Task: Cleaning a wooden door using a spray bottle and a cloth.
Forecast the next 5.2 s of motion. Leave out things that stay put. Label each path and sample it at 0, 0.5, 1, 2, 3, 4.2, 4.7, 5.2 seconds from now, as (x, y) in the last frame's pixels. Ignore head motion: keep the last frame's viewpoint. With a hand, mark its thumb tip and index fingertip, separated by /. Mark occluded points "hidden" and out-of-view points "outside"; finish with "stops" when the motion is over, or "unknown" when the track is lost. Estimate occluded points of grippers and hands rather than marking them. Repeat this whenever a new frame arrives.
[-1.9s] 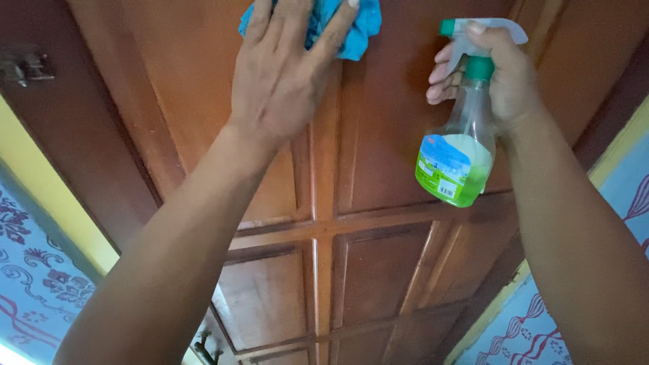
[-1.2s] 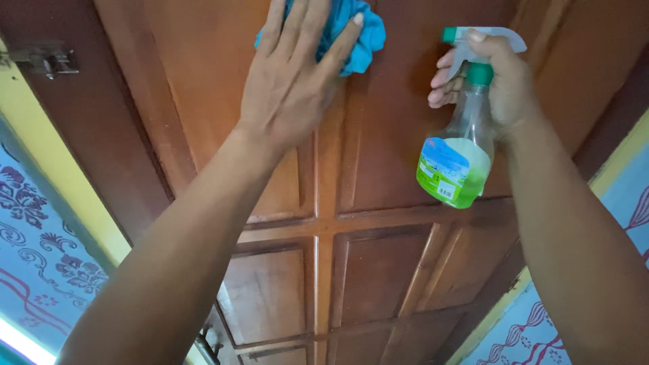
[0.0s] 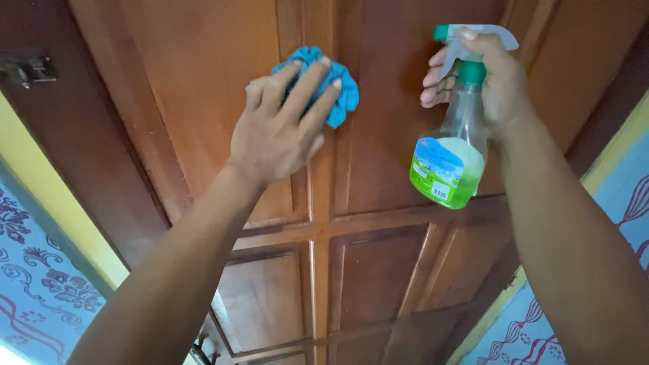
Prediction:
blue cloth: (314, 86) (325, 26) (320, 101) (319, 78) (314, 52) (338, 98) (341, 60) (337, 90)
left hand: (315, 125)/(335, 81) (318, 65)/(336, 12) (330, 137)/(348, 98) (298, 107)/(312, 59) (299, 93)/(320, 44) (341, 126)/(347, 94) (343, 92)/(350, 52) (331, 120)/(343, 78)

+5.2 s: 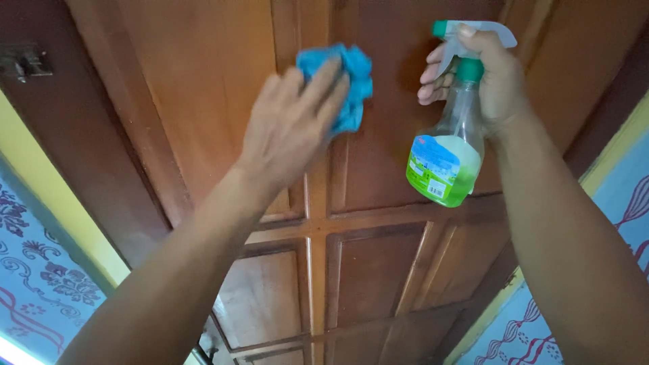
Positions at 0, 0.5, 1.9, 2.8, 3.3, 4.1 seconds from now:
blue cloth: (337, 86) (327, 139) (339, 89) (296, 123) (298, 149) (315, 76)
left hand: (331, 117)/(343, 74) (308, 169)/(332, 138) (341, 113)/(345, 74) (289, 149)/(299, 113) (285, 172)/(303, 138) (302, 102)/(310, 62)
right hand: (469, 32)/(433, 58) (469, 34)/(434, 58) (467, 33)/(432, 59) (474, 29)/(439, 56) (475, 31)/(439, 58) (458, 42)/(432, 66)

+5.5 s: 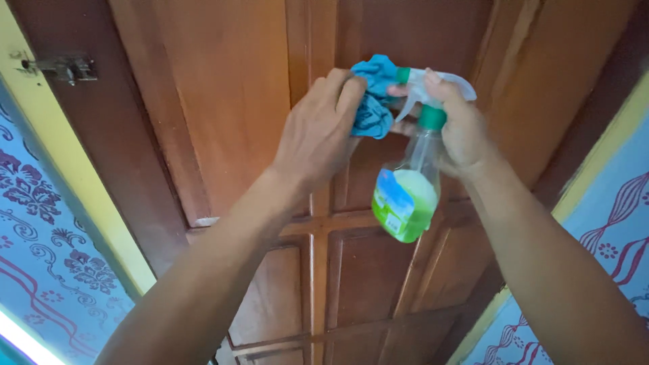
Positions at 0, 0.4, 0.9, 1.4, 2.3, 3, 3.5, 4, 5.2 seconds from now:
blue cloth: (372, 96) (391, 88) (428, 56) (412, 61) (404, 71) (406, 106) (400, 136) (406, 82) (423, 60)
spray bottle of green cleaner: (418, 162) (400, 160) (336, 149) (320, 132) (315, 129) (313, 130) (314, 125) (315, 124) (326, 122)
left hand: (359, 120)/(364, 83) (389, 148)/(363, 113) (364, 140)/(351, 136) (346, 106)/(333, 108) (341, 100)/(327, 111) (340, 92)/(327, 112) (338, 85)/(326, 105) (339, 87)/(328, 104) (350, 85)/(336, 93)
right hand: (436, 72)/(402, 79) (409, 69)/(392, 63) (412, 84)/(401, 64) (412, 93)/(399, 55) (413, 97)/(397, 69) (414, 128)/(394, 109) (410, 150)/(391, 133) (412, 115)/(401, 79) (429, 91)/(418, 56)

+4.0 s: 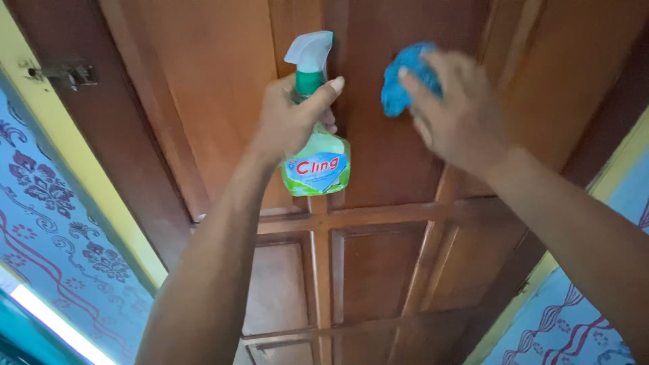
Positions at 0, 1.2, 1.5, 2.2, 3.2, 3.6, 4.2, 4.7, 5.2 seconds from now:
blue cloth: (408, 79) (424, 56) (405, 105) (411, 52) (402, 108) (409, 100) (422, 104) (423, 94) (421, 46)
spray bottle of green cleaner: (314, 122) (325, 120) (325, 120) (319, 126) (327, 127) (354, 123) (355, 128) (351, 125) (346, 126)
left hand: (338, 84)/(328, 102) (348, 82)/(336, 90) (346, 81)/(335, 90) (343, 91)/(333, 95) (357, 87)/(339, 83) (383, 78)/(370, 85) (383, 83)/(374, 89) (378, 79)/(366, 98) (375, 80)/(365, 96)
right hand: (414, 112)/(401, 75) (432, 88)/(418, 52) (419, 119)/(397, 104) (421, 73)/(410, 39) (419, 118)/(395, 100) (430, 114)/(403, 94) (437, 115)/(417, 104) (434, 122)/(415, 93) (430, 84)/(413, 49)

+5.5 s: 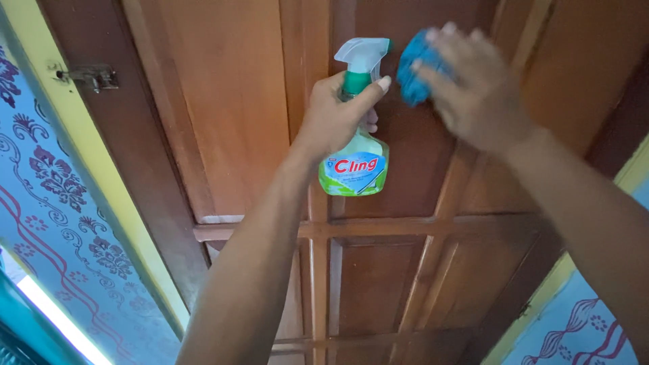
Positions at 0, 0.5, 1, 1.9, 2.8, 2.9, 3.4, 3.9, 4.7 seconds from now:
blue cloth: (420, 67) (417, 99) (419, 117) (397, 36) (356, 84) (351, 107) (343, 93) (342, 42) (333, 90)
spray bottle of green cleaner: (355, 124) (358, 122) (357, 124) (263, 135) (237, 135) (238, 136) (235, 136) stops
left hand: (388, 82)/(377, 99) (390, 81)/(382, 97) (390, 83)/(380, 100) (283, 91)/(285, 105) (252, 90)/(253, 111) stops
right hand: (434, 97)/(417, 70) (426, 125)/(410, 101) (423, 140)/(412, 117) (399, 70)/(393, 29) (359, 115)/(345, 78) (358, 134)/(339, 98) (352, 127)/(331, 90) (350, 79)/(335, 41) (339, 118)/(316, 85)

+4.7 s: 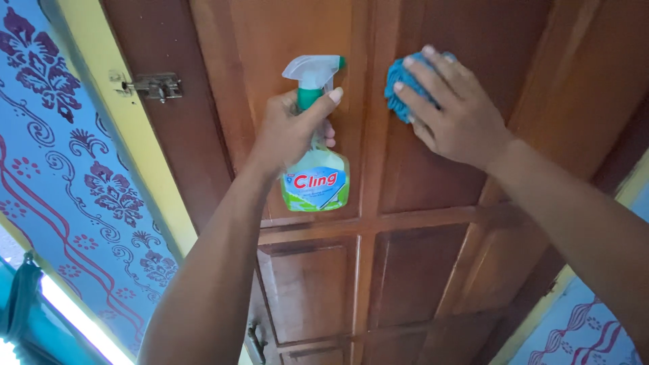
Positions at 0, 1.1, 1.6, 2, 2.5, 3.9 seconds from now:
blue cloth: (411, 87) (371, 109) (381, 65) (400, 21) (376, 67) (374, 54)
spray bottle of green cleaner: (313, 140) (312, 141) (313, 140) (314, 140) (313, 141) (281, 143)
left hand: (337, 95)/(332, 111) (332, 94)/(328, 111) (334, 93)/(329, 111) (335, 91)/(330, 109) (333, 94)/(327, 110) (299, 95)/(295, 112)
right hand: (412, 116)/(397, 82) (378, 128)/(363, 99) (384, 94)/(375, 54) (400, 67)/(393, 24) (380, 109)/(367, 75) (371, 90)/(372, 48)

